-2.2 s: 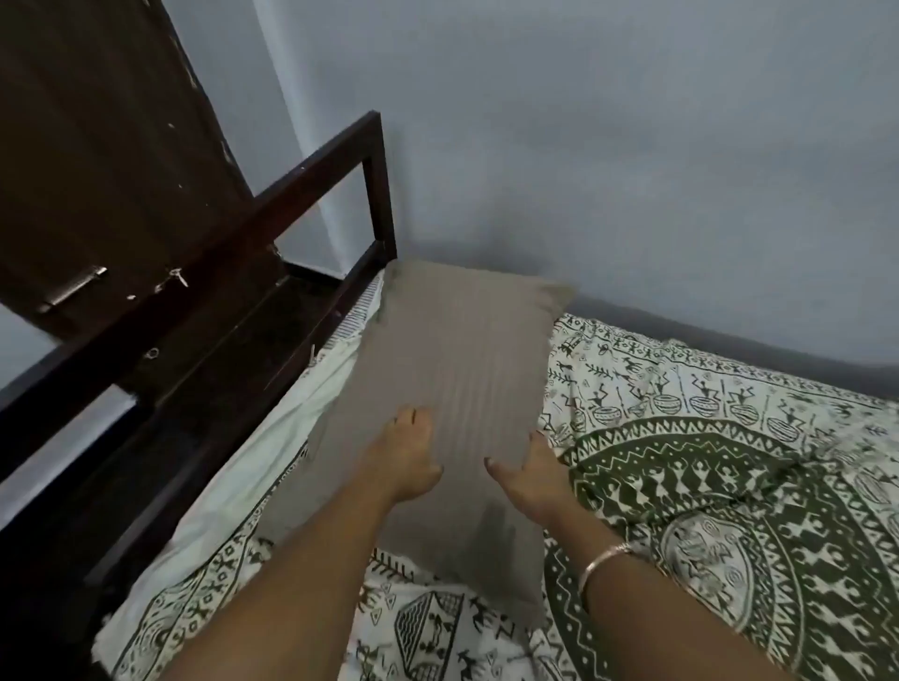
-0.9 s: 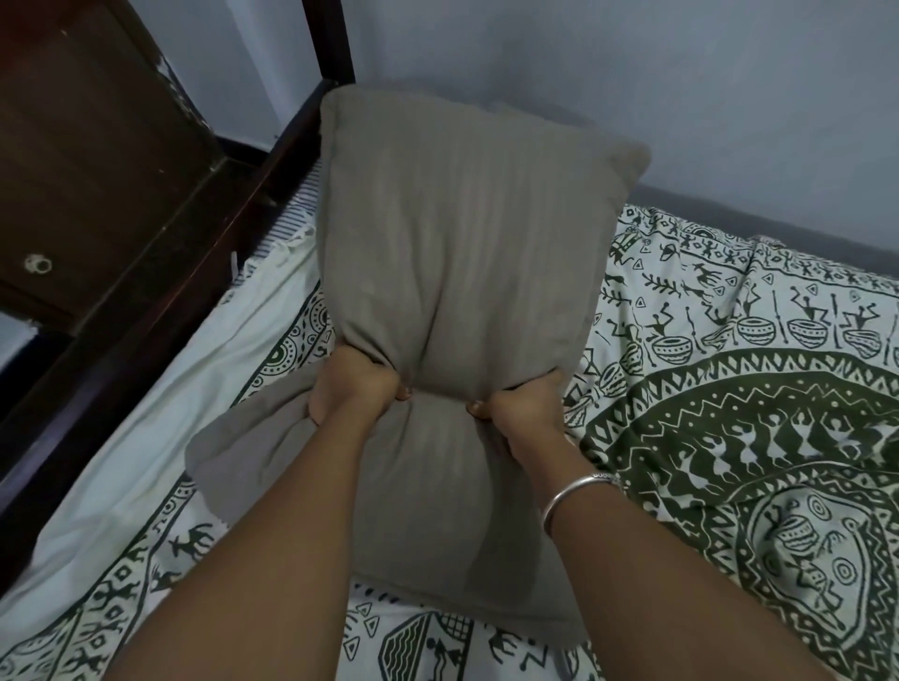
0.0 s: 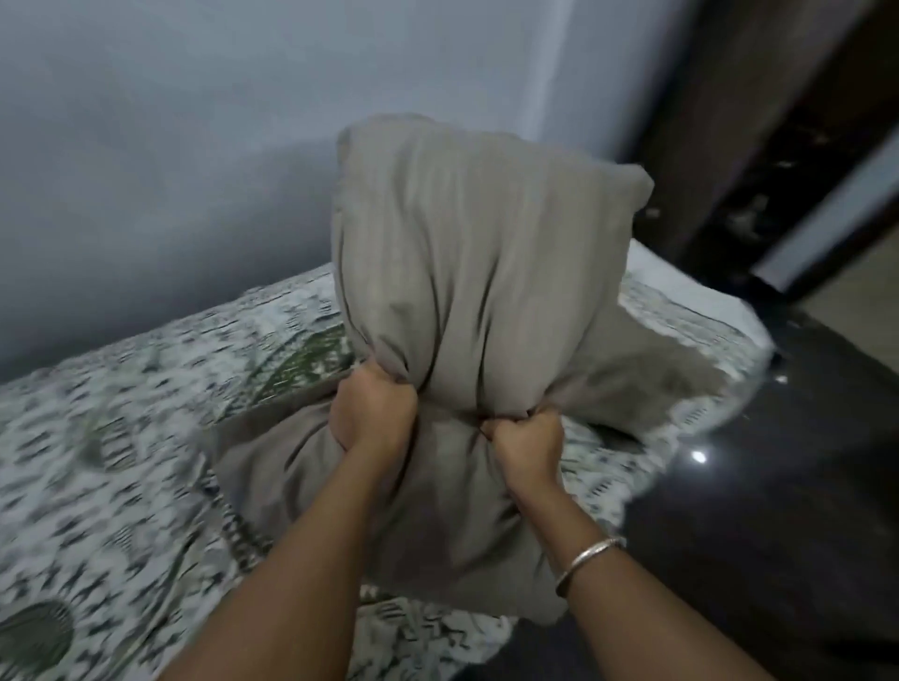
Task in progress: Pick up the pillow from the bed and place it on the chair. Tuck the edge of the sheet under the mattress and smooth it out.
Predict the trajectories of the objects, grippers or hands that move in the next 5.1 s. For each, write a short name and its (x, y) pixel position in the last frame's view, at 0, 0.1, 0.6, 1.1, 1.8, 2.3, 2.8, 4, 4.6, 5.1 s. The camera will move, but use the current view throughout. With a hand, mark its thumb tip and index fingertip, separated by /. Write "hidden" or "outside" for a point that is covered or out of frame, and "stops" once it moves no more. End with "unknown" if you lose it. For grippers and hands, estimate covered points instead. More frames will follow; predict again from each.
grey-brown pillow: (457, 372) (576, 365) outside outside outside hidden hidden hidden hidden hidden
green and white patterned bedsheet: (155, 463) (155, 463) (155, 463) (155, 463) (155, 463) (155, 463) (155, 463) (155, 463) outside outside
left hand: (392, 381)/(387, 385) (518, 365)/(506, 366) outside outside outside (617, 462)/(619, 367) (0, 558)/outside outside outside outside
right hand: (485, 422)/(502, 413) (614, 425)/(628, 419) outside outside outside (591, 418)/(610, 395) outside outside outside outside

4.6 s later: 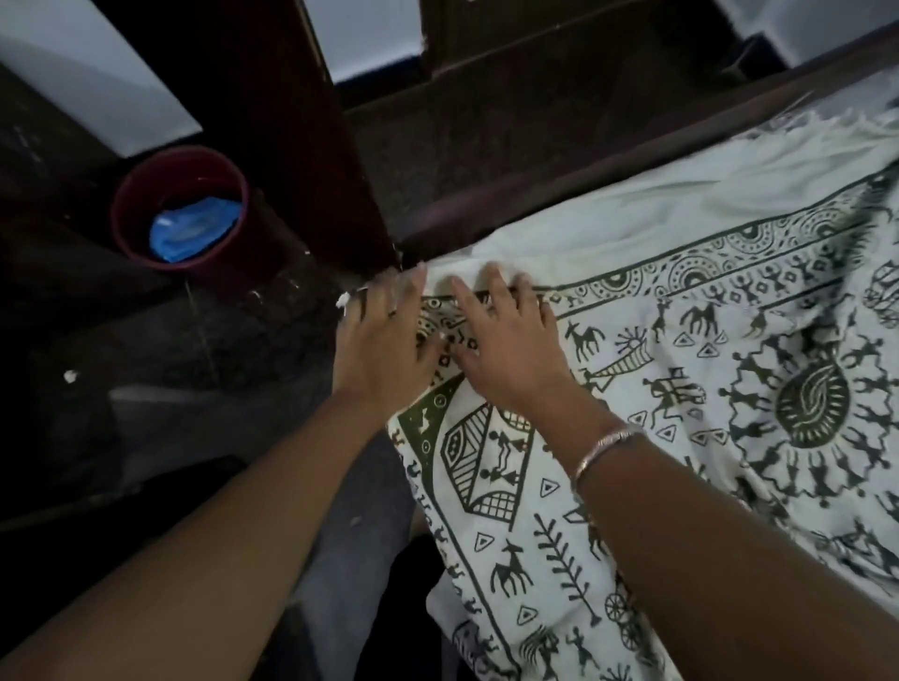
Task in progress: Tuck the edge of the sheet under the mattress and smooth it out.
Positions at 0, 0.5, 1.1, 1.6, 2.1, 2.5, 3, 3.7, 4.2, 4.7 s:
green and white patterned bedsheet: (660, 379) (598, 384) (561, 426) (554, 419) (562, 429) (622, 401) (660, 371) (732, 342) (793, 306) (812, 282)
left hand: (436, 333)/(416, 267) (427, 304)/(412, 286) (433, 357)/(407, 290) (411, 322)/(388, 282) (432, 308)/(411, 286) (563, 284)/(550, 230) (628, 274)/(611, 191) (692, 233)/(665, 191) (750, 205)/(736, 137) (826, 175)/(837, 104)
right hand: (447, 339)/(455, 271) (486, 303)/(482, 255) (458, 306)/(476, 252) (457, 277)/(473, 261) (436, 310)/(431, 265) (557, 261)/(548, 217) (616, 230)/(632, 175) (682, 199)/(696, 150) (760, 156)/(783, 117) (827, 120)/(851, 87)

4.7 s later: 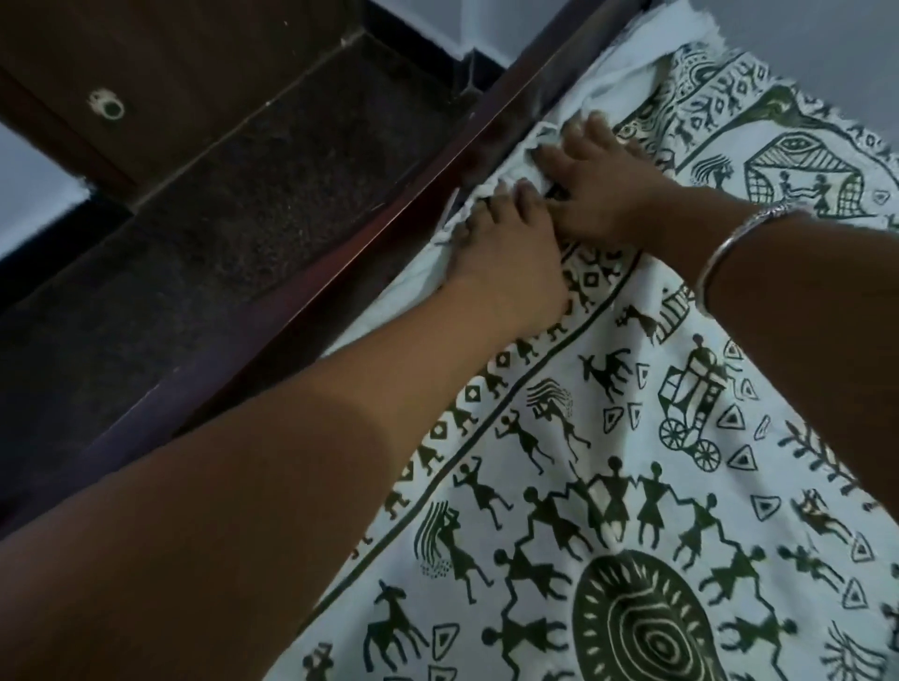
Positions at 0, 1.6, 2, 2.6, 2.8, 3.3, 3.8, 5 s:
green and white patterned bedsheet: (604, 407) (641, 356) (645, 354) (641, 363) (638, 363) (610, 443) (518, 557) outside
left hand: (549, 272)/(516, 175) (618, 191)/(577, 103) (672, 193)/(603, 90) (654, 222)/(588, 99) (658, 220)/(594, 102) (570, 310)/(488, 199) (455, 470)/(379, 334) outside
right hand: (521, 190)/(534, 134) (600, 102)/(588, 78) (609, 72)/(625, 15) (600, 116)/(586, 79) (610, 83)/(637, 34) (515, 189)/(543, 117) (444, 300)/(455, 227) outside

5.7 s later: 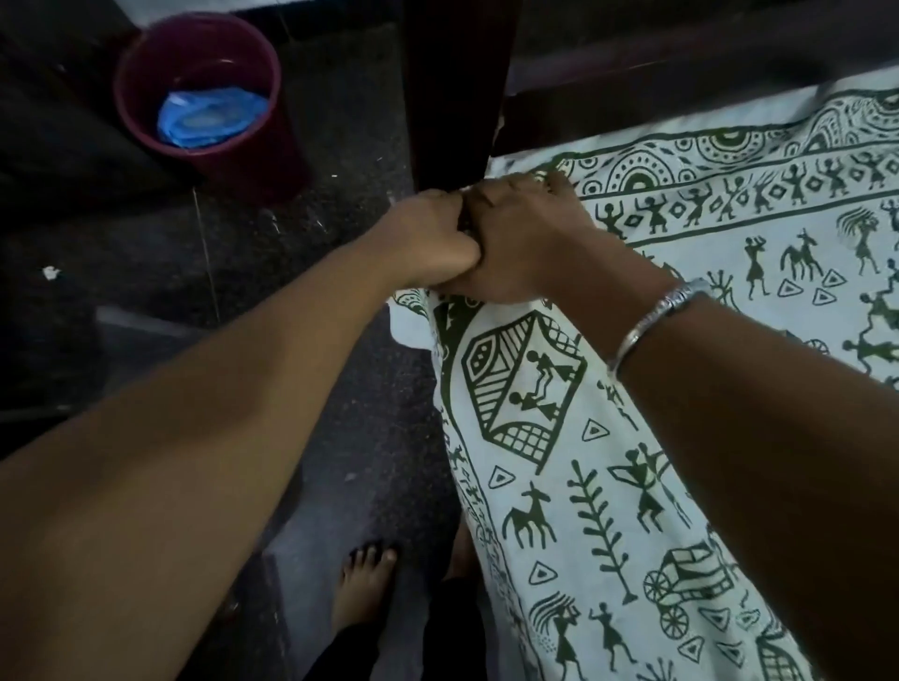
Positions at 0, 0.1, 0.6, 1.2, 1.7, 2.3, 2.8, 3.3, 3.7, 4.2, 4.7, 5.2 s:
green and white patterned bedsheet: (604, 407) (592, 401) (605, 410) (665, 373) (724, 409) (698, 460) (745, 441) (758, 450) (761, 430) (848, 385) outside outside
left hand: (460, 241)/(460, 220) (446, 232)/(450, 229) (463, 254)/(434, 198) (478, 300)/(474, 226) (512, 326)/(503, 283) (683, 345)/(720, 285) (746, 337)/(770, 279) (766, 335)/(800, 276) (803, 323)/(864, 267) (848, 293)/outside outside outside
right hand: (430, 276)/(457, 193) (425, 252)/(456, 197) (460, 283)/(476, 176) (483, 306)/(494, 227) (505, 384)/(533, 307) (709, 333)/(755, 282) (758, 331)/(805, 281) (790, 321)/(830, 273) (821, 319)/(876, 276) (882, 311)/outside outside outside

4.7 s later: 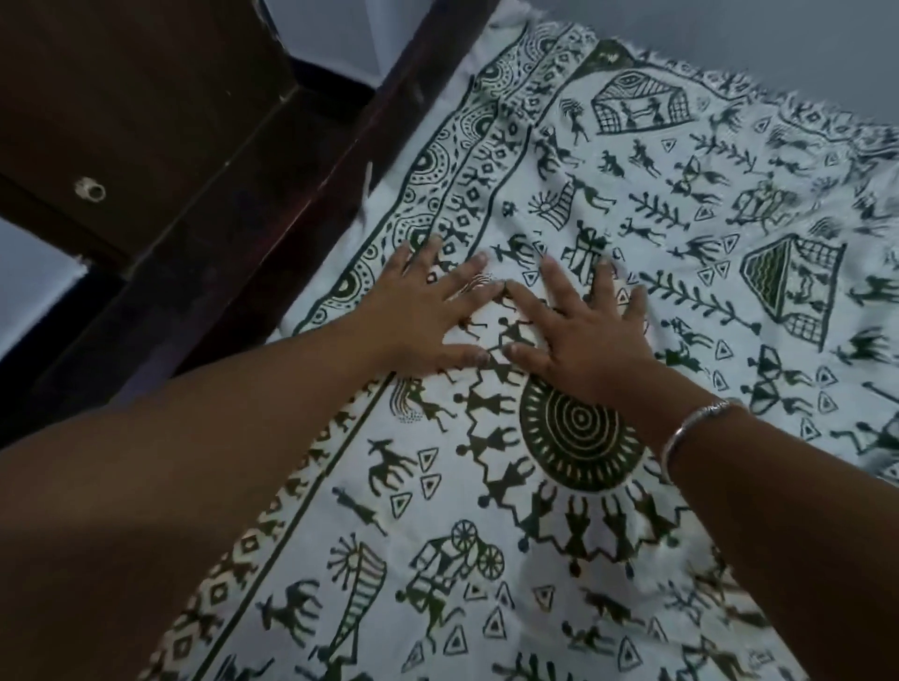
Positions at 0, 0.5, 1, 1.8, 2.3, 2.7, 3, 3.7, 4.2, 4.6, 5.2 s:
green and white patterned bedsheet: (562, 407) (584, 349) (580, 294) (581, 267) (575, 253) (584, 248) (571, 248) (558, 255) (541, 301) (528, 370) (474, 521)
left hand: (487, 349)/(501, 270) (537, 183)/(559, 140) (576, 105)/(566, 106) (589, 83)/(593, 58) (586, 100)/(578, 54) (584, 95)/(576, 65) (581, 90)/outside (570, 84)/(574, 25) (498, 185)/(471, 117) (452, 240)/(430, 178) (332, 451)/(308, 370)
right hand: (506, 344)/(515, 273) (606, 211)/(622, 185) (650, 125)/(660, 116) (614, 94)/(628, 74) (588, 107)/(614, 59) (592, 101)/(607, 49) (596, 93)/outside (602, 94)/(640, 51) (521, 224)/(552, 176) (507, 289)/(554, 246) (416, 415)/(466, 350)

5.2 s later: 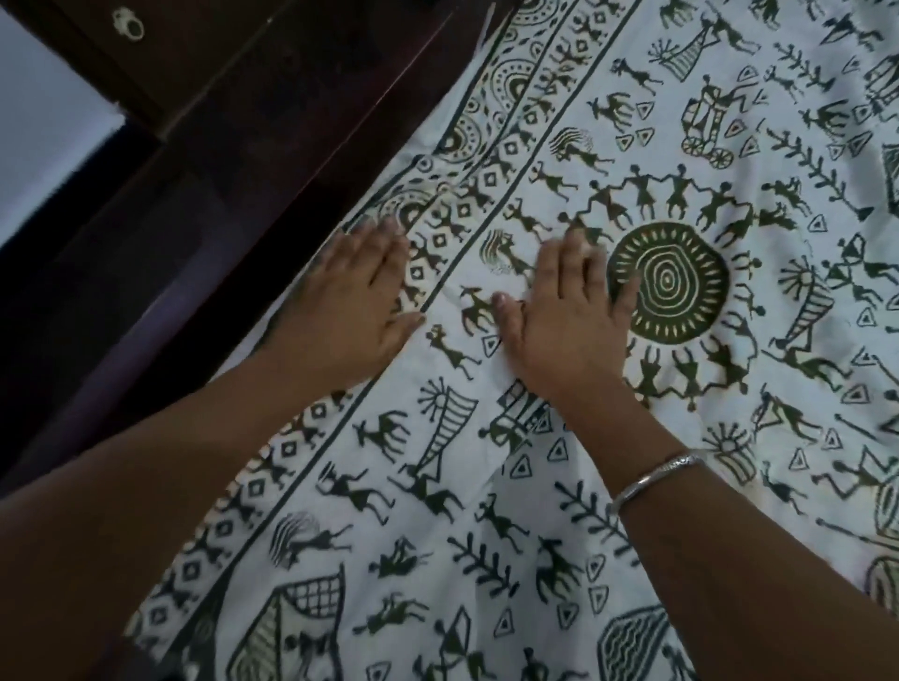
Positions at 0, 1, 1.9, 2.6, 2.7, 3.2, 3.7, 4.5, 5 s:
green and white patterned bedsheet: (548, 393) (462, 460) (416, 511) (500, 600) (510, 624) outside outside outside outside
left hand: (423, 310)/(403, 229) (290, 465)/(241, 383) (159, 617)/(122, 545) outside/(284, 604) outside/(278, 607) outside/(469, 673) outside outside outside
right hand: (505, 290)/(559, 234) (325, 273)/(347, 197) (197, 601)/(181, 497) outside/(377, 617) outside/(415, 627) outside/(509, 672) outside outside outside

